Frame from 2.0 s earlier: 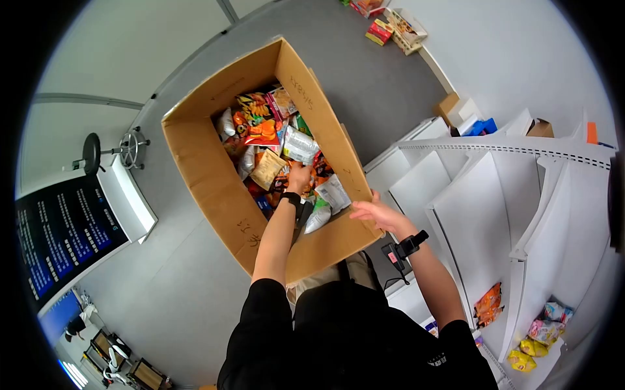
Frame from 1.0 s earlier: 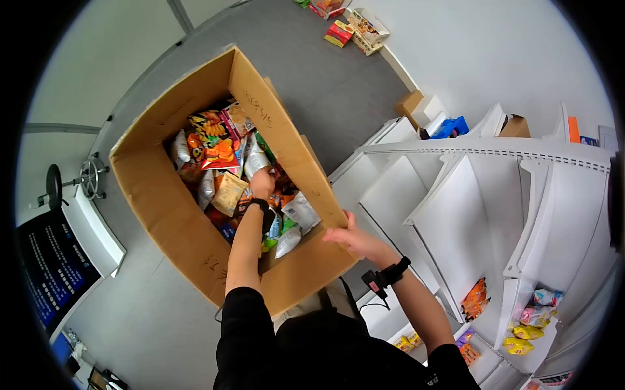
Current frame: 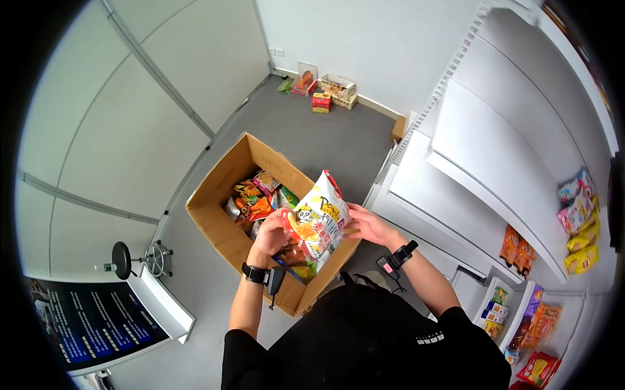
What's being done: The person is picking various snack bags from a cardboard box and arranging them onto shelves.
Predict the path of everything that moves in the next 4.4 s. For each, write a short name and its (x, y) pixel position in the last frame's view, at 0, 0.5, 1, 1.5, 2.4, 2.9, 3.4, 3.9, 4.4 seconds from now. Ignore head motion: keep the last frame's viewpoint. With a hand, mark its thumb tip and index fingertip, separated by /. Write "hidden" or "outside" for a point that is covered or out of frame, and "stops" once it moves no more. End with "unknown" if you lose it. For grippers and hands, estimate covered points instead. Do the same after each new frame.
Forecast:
white snack bag with red trim: (318, 219) (420, 266) (443, 302) (441, 323) (528, 328) (537, 322) (556, 299) (584, 250) (578, 230)
left hand: (286, 219)/(288, 221) (395, 249)/(402, 236) (422, 314)/(420, 284) (425, 332)/(425, 309) (518, 345)/(524, 328) (529, 338)/(533, 323) (549, 314)/(555, 299) (577, 262)/(578, 250) (574, 241)/(573, 228)
right hand: (352, 211)/(342, 206) (433, 268)/(423, 250) (449, 311)/(454, 284) (461, 324)/(478, 299) (508, 348)/(513, 336) (519, 339)/(521, 334) (542, 319)/(545, 310) (545, 297)/(545, 290) (546, 291)/(545, 285)

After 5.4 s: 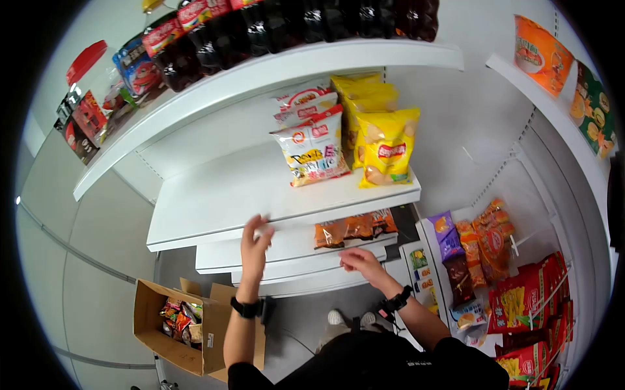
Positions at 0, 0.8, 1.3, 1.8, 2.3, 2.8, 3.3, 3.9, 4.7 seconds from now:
orange snack bag: hidden hidden hidden hidden hidden (205, 326) (205, 326) (204, 324) (173, 308)
left hand: (271, 231)/(261, 217) (211, 350)/(212, 347) outside (188, 381)/(190, 380) (170, 349)/(173, 349) (182, 333)/(185, 333) (198, 328)/(201, 331) (204, 330)/(206, 332) (172, 321)/(174, 324)
right hand: (346, 257)/(340, 256) (263, 308)/(260, 308) (214, 332)/(215, 333) (193, 315)/(196, 316) (185, 298)/(194, 298) (188, 300)/(204, 298) (185, 297)/(202, 295) (186, 297)/(201, 294) (178, 302)/(186, 306)

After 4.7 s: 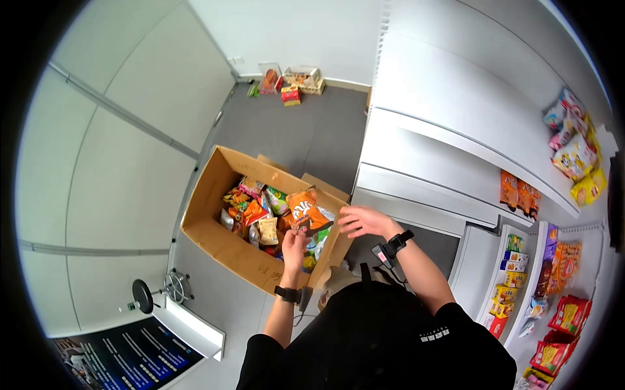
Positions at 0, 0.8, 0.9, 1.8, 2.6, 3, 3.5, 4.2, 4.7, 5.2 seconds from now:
orange snack bag: (307, 211) (471, 208) (476, 213) (490, 195) (486, 190) (489, 186) (491, 183) (491, 176) stops
left hand: (301, 232)/(302, 235) (463, 246)/(461, 232) (477, 244)/(474, 225) (502, 185)/(496, 189) (493, 175)/(492, 179) (498, 180)/(492, 182) (497, 191)/(487, 179) (393, 253)/(390, 249) (300, 287)/(303, 283) (281, 282)/(286, 281)
right hand: (345, 209)/(342, 213) (479, 245)/(475, 237) (483, 250)/(479, 242) (513, 236)/(512, 230) (526, 222)/(524, 218) (525, 234)/(523, 229) (521, 254)/(518, 251) (454, 249)/(448, 248) (362, 246)/(357, 244) (336, 218)/(334, 218)

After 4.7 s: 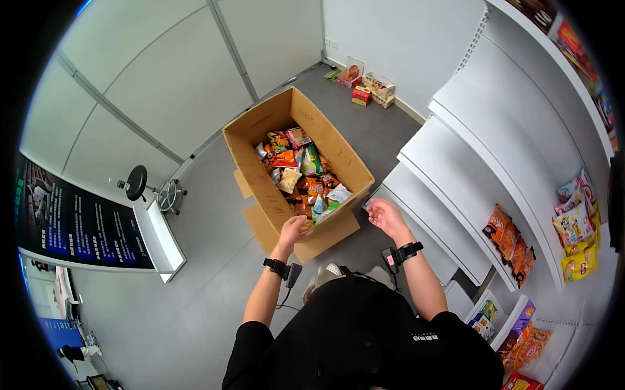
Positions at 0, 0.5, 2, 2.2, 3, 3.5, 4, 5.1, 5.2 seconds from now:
orange snack bag: (311, 186) (311, 186) (310, 182) (311, 185) (303, 156) (306, 152) (347, 155) (467, 264) (475, 263)
left hand: (304, 216)/(306, 217) (289, 206)/(292, 210) (318, 182)/(317, 186) (316, 187)/(316, 189) (296, 158)/(301, 159) (290, 151)/(297, 151) (326, 148)/(331, 152) (469, 234)/(463, 239) (475, 240)/(469, 244)
right hand: (377, 202)/(372, 200) (364, 178)/(361, 179) (350, 166)/(361, 167) (349, 164)/(361, 166) (349, 161)/(360, 164) (324, 166)/(339, 158) (363, 176)/(364, 171) (467, 290)/(464, 283) (472, 289)/(469, 282)

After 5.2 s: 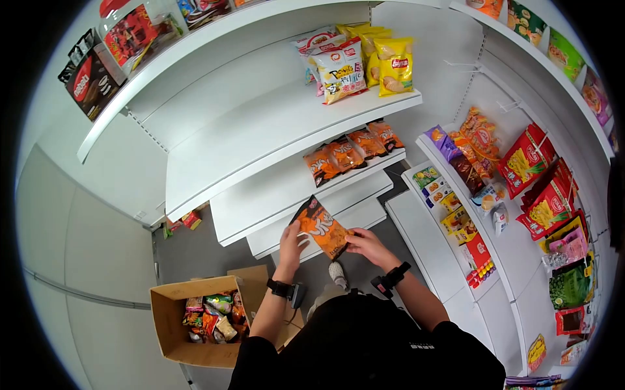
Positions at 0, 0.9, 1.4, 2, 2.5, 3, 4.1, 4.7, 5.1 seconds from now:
orange snack bag: (322, 227) (300, 182) (303, 183) (300, 176) stops
left hand: (295, 223)/(301, 226) (294, 176)/(293, 180) (295, 176)/(297, 178) (291, 197)/(287, 202) (246, 273)/(251, 277) (200, 321)/(208, 320) (226, 327)/(232, 329) (232, 327)/(239, 328) (232, 327)/(240, 328)
right hand: (349, 237)/(344, 235) (346, 187)/(343, 189) (342, 189)/(339, 190) (350, 208)/(346, 210) (320, 251)/(316, 253) (270, 273)/(269, 276) (218, 278)/(231, 269) (219, 283)/(230, 275) (218, 283)/(227, 276)

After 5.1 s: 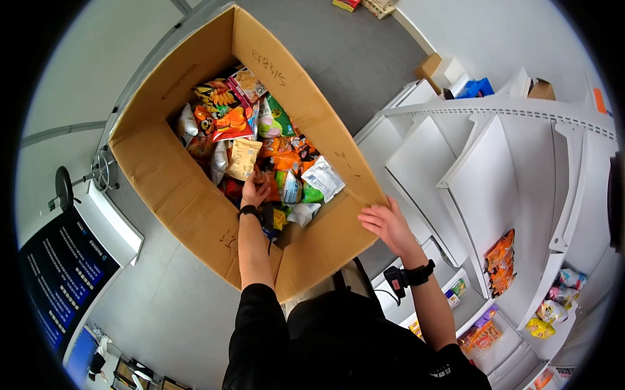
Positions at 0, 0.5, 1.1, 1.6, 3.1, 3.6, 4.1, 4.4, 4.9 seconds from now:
orange snack bag: (267, 184) (266, 183) (299, 216) (422, 312) (499, 299) (500, 255) (495, 247) stops
left hand: (254, 173)/(255, 175) (259, 175)/(261, 175) (281, 235)/(291, 228) (383, 327)/(391, 319) (487, 301)/(486, 297) (499, 248)/(497, 246) (493, 241)/(490, 237) (492, 246)/(485, 238) (446, 269)/(437, 258)
right hand: (377, 207)/(380, 196) (383, 208)/(380, 195) (401, 244)/(390, 228) (417, 325)/(403, 305) (476, 338)/(473, 327) (487, 323)/(483, 315) (484, 320)/(481, 311) (481, 324)/(478, 315) (460, 342)/(457, 333)

